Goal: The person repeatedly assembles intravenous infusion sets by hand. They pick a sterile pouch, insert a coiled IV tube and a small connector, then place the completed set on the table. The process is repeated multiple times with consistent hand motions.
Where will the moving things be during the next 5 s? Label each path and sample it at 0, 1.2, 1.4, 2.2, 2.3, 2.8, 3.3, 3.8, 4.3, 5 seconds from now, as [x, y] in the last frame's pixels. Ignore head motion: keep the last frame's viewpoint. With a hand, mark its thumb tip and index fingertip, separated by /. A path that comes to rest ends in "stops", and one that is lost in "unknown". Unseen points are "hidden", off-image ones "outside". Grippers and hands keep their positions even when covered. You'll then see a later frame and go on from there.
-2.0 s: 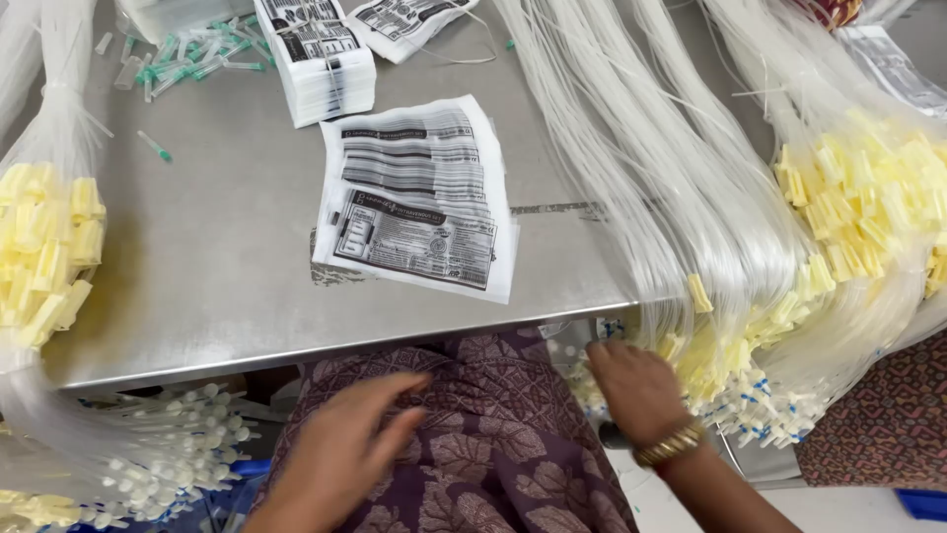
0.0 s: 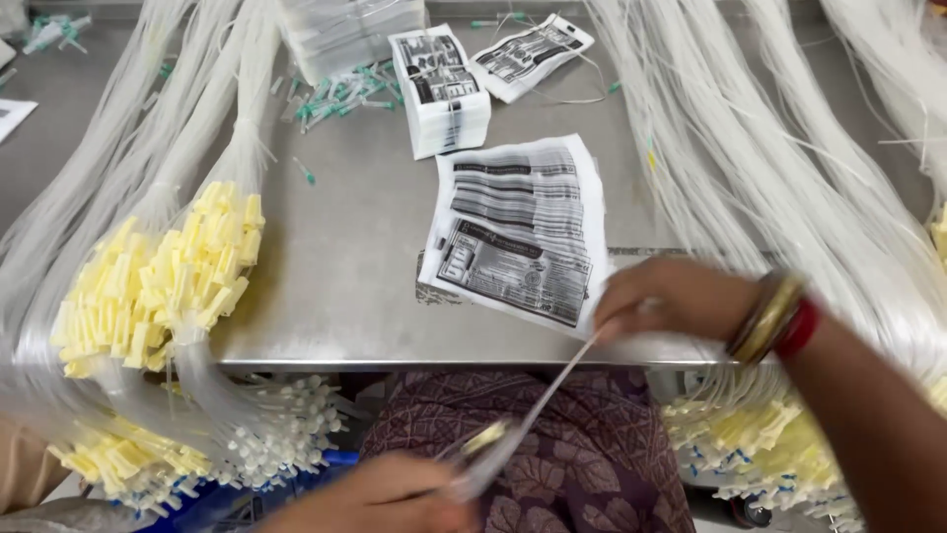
clear IV tube set with yellow clamp: [496, 444] [528, 404] [543, 401] [696, 280] [696, 276] [665, 266] [654, 274] [632, 293] [628, 298] [618, 302]
printed sterile pouch: [513, 275] [513, 275] [513, 275] [495, 253] [496, 250] [504, 247] [507, 249] [496, 248] [489, 262] [483, 260]
right hand: [594, 346]/[587, 348] [551, 361]/[520, 319] [561, 395]/[510, 329] [707, 253]/[692, 251] [707, 251]/[692, 249] [674, 238]/[659, 237] [659, 247]/[633, 245] [644, 270]/[598, 264] [639, 278]/[594, 266] [634, 283]/[590, 269]

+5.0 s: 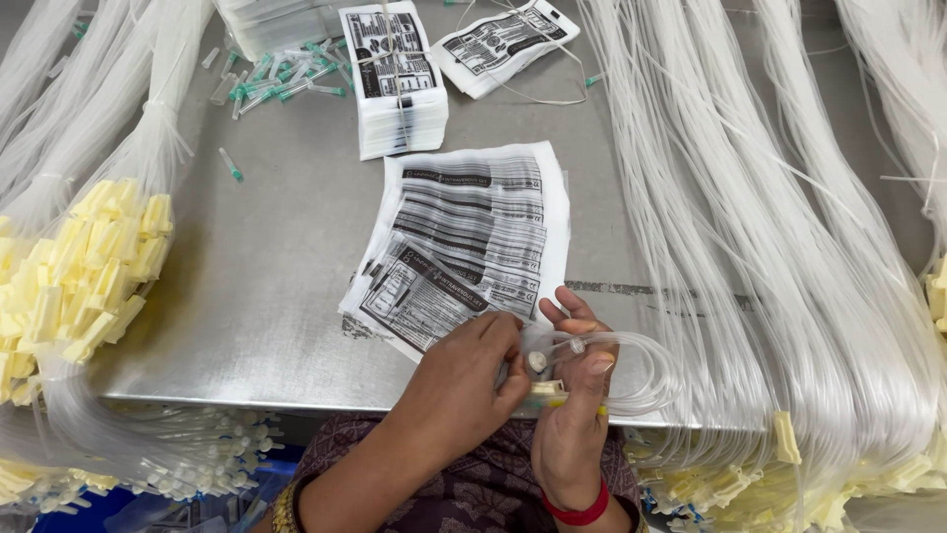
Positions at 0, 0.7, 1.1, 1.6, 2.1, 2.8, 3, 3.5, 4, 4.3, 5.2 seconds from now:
clear IV tube set with yellow clamp: [592, 373] [566, 384] [550, 392] [460, 402] [343, 518] hidden hidden hidden hidden hidden hidden
printed sterile pouch: [432, 306] [423, 358] [426, 388] [441, 415] [343, 524] hidden hidden hidden hidden hidden hidden
clear IV tube set with yellow clamp: hidden hidden hidden hidden hidden hidden outside [419, 416] [424, 491] [336, 432] [394, 521]
left hand: [521, 376]/[509, 356] [521, 361]/[517, 359] [536, 394]/[535, 391] [559, 438]/[550, 435] [320, 521]/[334, 491] [528, 532]/[541, 472] outside/[566, 502] [334, 526]/[331, 520] [386, 483]/[412, 495] [226, 500]/[231, 508] outside
right hand: [612, 357]/[562, 323] [548, 406]/[603, 310] [570, 398]/[583, 363] [521, 496]/[552, 443] [519, 496]/[514, 482] [690, 509]/[695, 499] outside/[693, 532] [445, 427]/[451, 408] outside [653, 372]/[640, 367] [553, 392]/[536, 388]

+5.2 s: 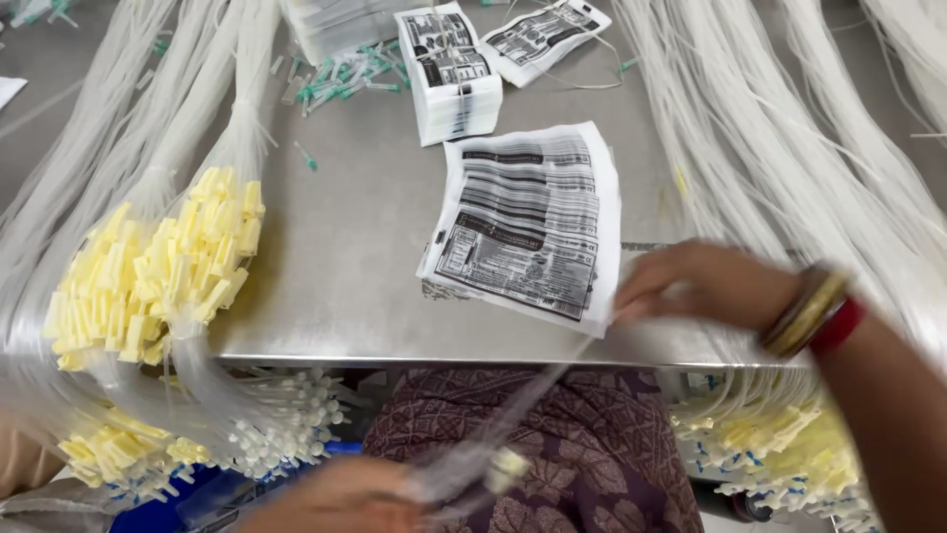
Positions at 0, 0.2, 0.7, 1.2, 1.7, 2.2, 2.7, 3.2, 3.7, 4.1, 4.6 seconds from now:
clear IV tube set with yellow clamp: [481, 444] [267, 343] [520, 422] [547, 402] [584, 364] [680, 284] [669, 261] [665, 272] [667, 317] [667, 330] [669, 337]
capped needle with green hub: [305, 155] [305, 155] [305, 155] [305, 155] [305, 155] [327, 137] [296, 160] [360, 211] [447, 280] [545, 358] [551, 352]
left hand: [416, 505]/[417, 519] [248, 374]/[278, 407] [462, 412]/[477, 446] [567, 431]/[579, 391] [564, 413]/[584, 419] [355, 145]/[346, 132] [305, 158]/[302, 150] [323, 179]/[312, 179] [570, 362]/[577, 354] [572, 365]/[574, 354] [571, 365]/[578, 323]
right hand: [610, 331]/[591, 334] [590, 404]/[579, 414] [549, 372]/[541, 365] [561, 336]/[542, 307] [569, 377]/[538, 373] [697, 252]/[682, 249] [674, 238]/[661, 235] [680, 243]/[667, 241] [689, 276]/[671, 274] [692, 284]/[677, 281] [700, 286]/[682, 281]

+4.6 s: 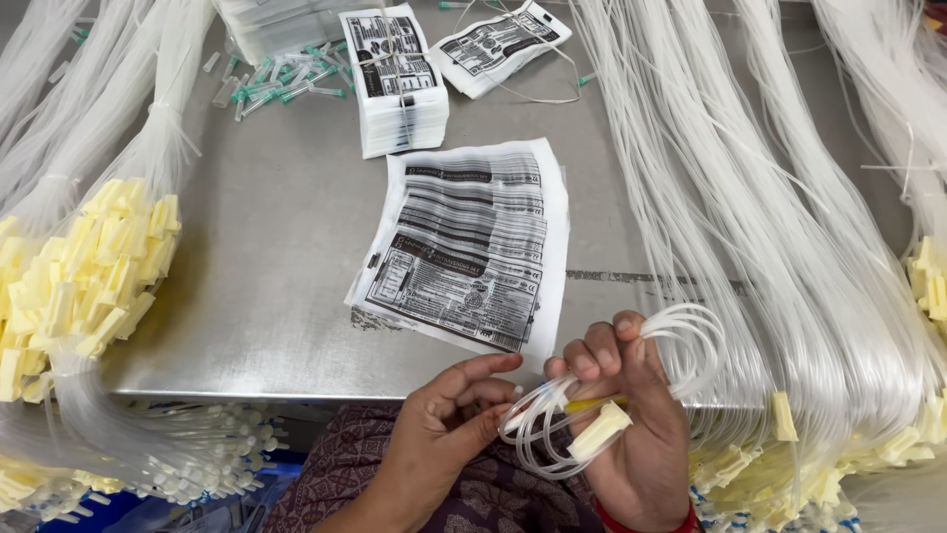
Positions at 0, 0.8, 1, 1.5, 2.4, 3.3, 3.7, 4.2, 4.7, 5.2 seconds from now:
clear IV tube set with yellow clamp: [610, 392] [617, 392] [616, 389] [599, 382] [563, 375] [550, 410] [556, 400] [567, 414] [544, 389] [524, 383]
capped needle with green hub: [483, 403] [495, 393] [491, 392] [485, 394] [455, 395] hidden hidden [516, 392] [532, 388] hidden
left hand: [508, 415]/[520, 365] [496, 394]/[499, 380] [494, 392]/[500, 379] [494, 397]/[498, 383] [485, 389]/[498, 380] [499, 388]/[491, 388] [492, 392]/[493, 362] [508, 479]/[541, 303] [522, 366]/[526, 363] [512, 339]/[524, 359]
right hand: [642, 342]/[623, 335] [645, 345]/[624, 336] [643, 344]/[624, 333] [628, 338]/[608, 330] [578, 347]/[541, 353] [541, 388]/[529, 384] [536, 368]/[527, 389] [548, 373]/[549, 392] [566, 358]/[558, 367] [560, 381]/[539, 386]

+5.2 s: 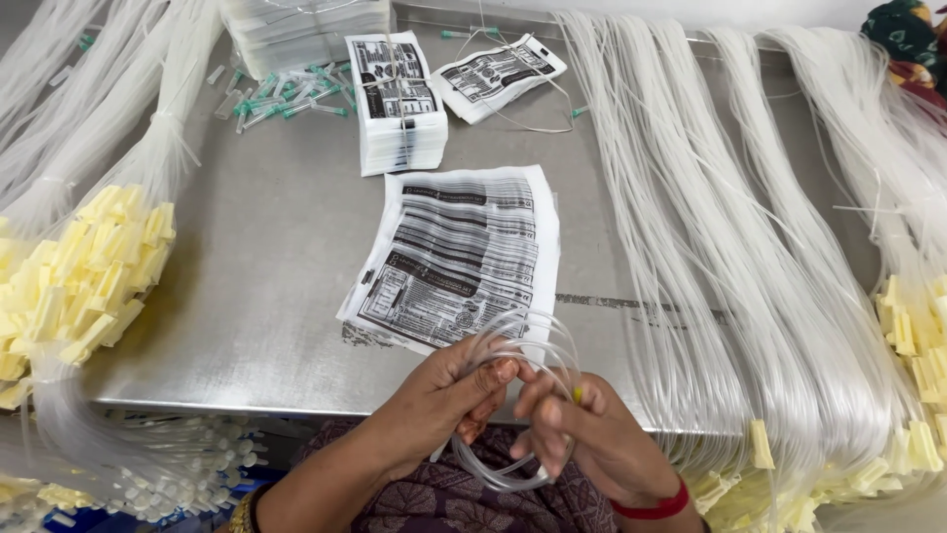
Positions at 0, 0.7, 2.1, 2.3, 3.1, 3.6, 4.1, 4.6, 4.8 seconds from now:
clear IV tube set with yellow clamp: [515, 400] [528, 393] [670, 331] [654, 333] [656, 329] [653, 322] [610, 331] [623, 322] [627, 318]
capped needle with green hub: hidden hidden [581, 356] [575, 355] [571, 350] [565, 353] [540, 385] [547, 369] [544, 362]
printed sterile pouch: [441, 303] [441, 303] [417, 302] [416, 299] [414, 297] [428, 291] [425, 298] stops
left hand: [505, 356]/[515, 377] [522, 436]/[526, 409] [526, 358]/[500, 338] [530, 365]/[501, 341] [522, 359]/[499, 338] [504, 339]/[501, 340] [501, 335]/[501, 337] [517, 346]/[526, 321] [517, 348]/[522, 322]
right hand: [549, 398]/[529, 403] [568, 379]/[561, 382] [662, 308]/[662, 301] [657, 306]/[657, 299] [658, 303]/[656, 297] [644, 296]/[644, 291] [591, 305]/[592, 298] [611, 294]/[612, 289] [612, 287]/[609, 291]

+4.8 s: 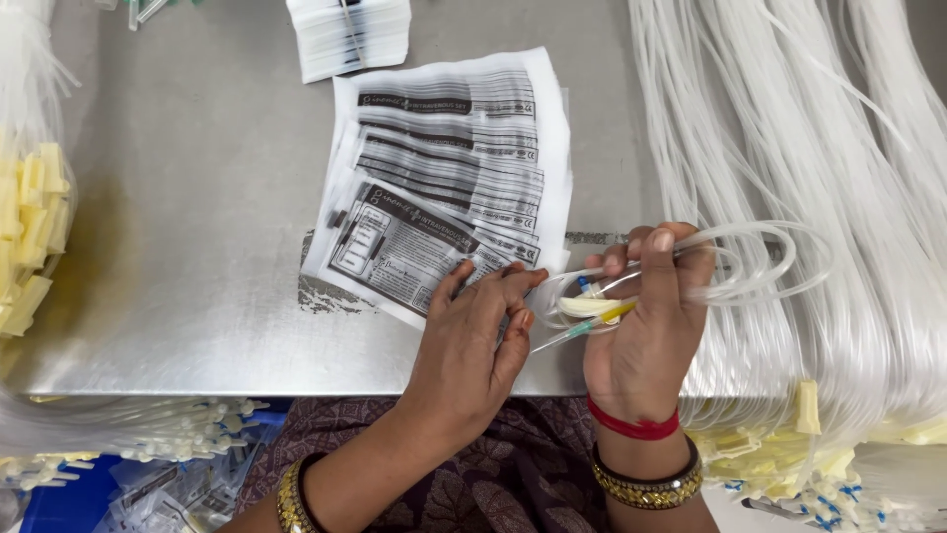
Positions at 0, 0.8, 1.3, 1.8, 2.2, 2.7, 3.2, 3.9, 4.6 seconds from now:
clear IV tube set with yellow clamp: [681, 281] [650, 315] [567, 333] [504, 387] [383, 418] [281, 453] hidden hidden hidden
capped needle with green hub: [562, 338] [534, 340] hidden hidden hidden hidden hidden hidden hidden
printed sterile pouch: [407, 259] [405, 269] [376, 320] [368, 406] [373, 413] [281, 453] hidden hidden hidden
clear IV tube set with yellow clamp: hidden hidden hidden hidden hidden hidden hidden [359, 310] [329, 383]
left hand: [527, 318]/[534, 283] [523, 312]/[523, 316] [497, 323]/[496, 328] [500, 392]/[507, 381] [508, 448]/[499, 432] [270, 463]/[272, 436] [426, 480]/[438, 427] [207, 400]/[237, 406] [232, 388]/[269, 406]
right hand: [663, 236]/[657, 240] [658, 279]/[604, 275] [532, 362]/[648, 245] [566, 404]/[584, 357] [492, 472]/[515, 433] [534, 432]/[531, 430] [649, 424]/[651, 404] [645, 329]/[637, 311] [538, 444]/[543, 424]

